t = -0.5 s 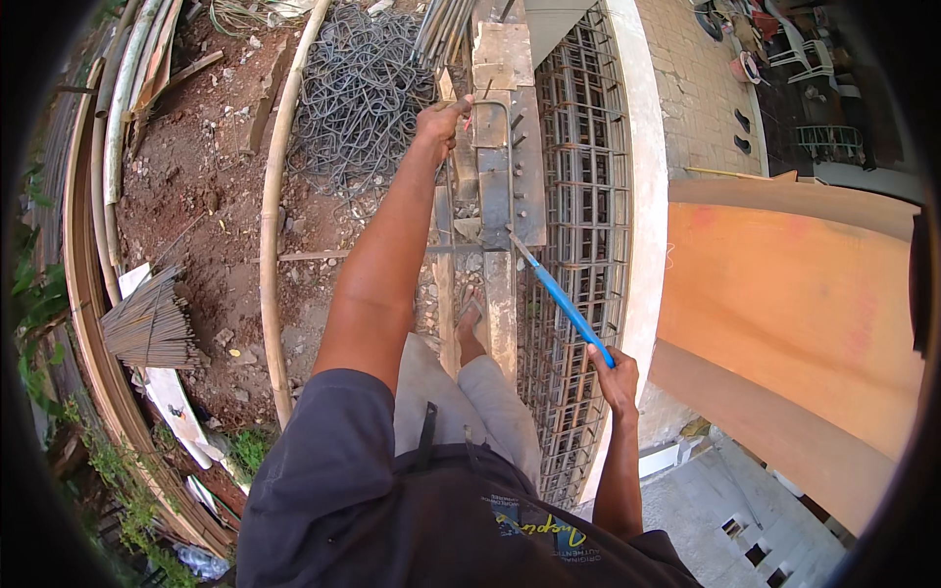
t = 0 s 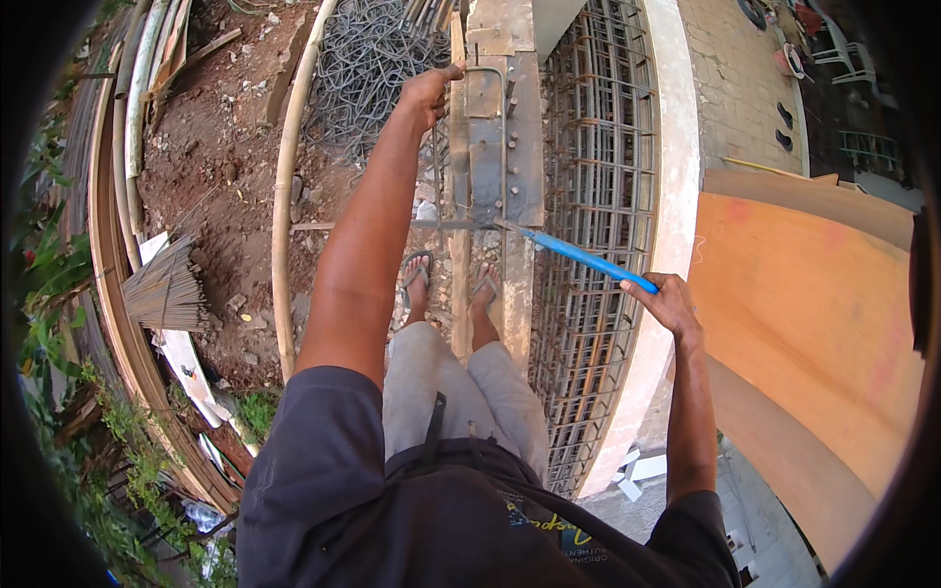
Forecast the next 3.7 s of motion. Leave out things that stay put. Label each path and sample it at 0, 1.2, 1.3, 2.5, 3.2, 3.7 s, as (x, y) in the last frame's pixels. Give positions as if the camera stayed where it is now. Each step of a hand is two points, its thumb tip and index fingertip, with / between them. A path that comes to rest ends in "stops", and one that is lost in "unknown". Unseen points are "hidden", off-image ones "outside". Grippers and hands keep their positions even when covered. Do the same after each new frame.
blue-handled rebar bending lever: (576, 254) (563, 262) (563, 264) (521, 297) (474, 297) (401, 263)
bent steel rebar rod: (503, 129) (488, 127) (489, 127) (499, 120) (474, 135) (469, 128)
left hand: (461, 63)/(460, 78) (457, 63)/(453, 79) (457, 62)/(453, 77) (468, 59)/(457, 68) (445, 50)/(427, 73) (452, 52)/(432, 70)
right hand: (623, 287)/(642, 303) (609, 303)/(630, 322) (608, 304)/(630, 323) (538, 365)/(548, 381) (492, 376)/(503, 391) (381, 327)/(382, 343)

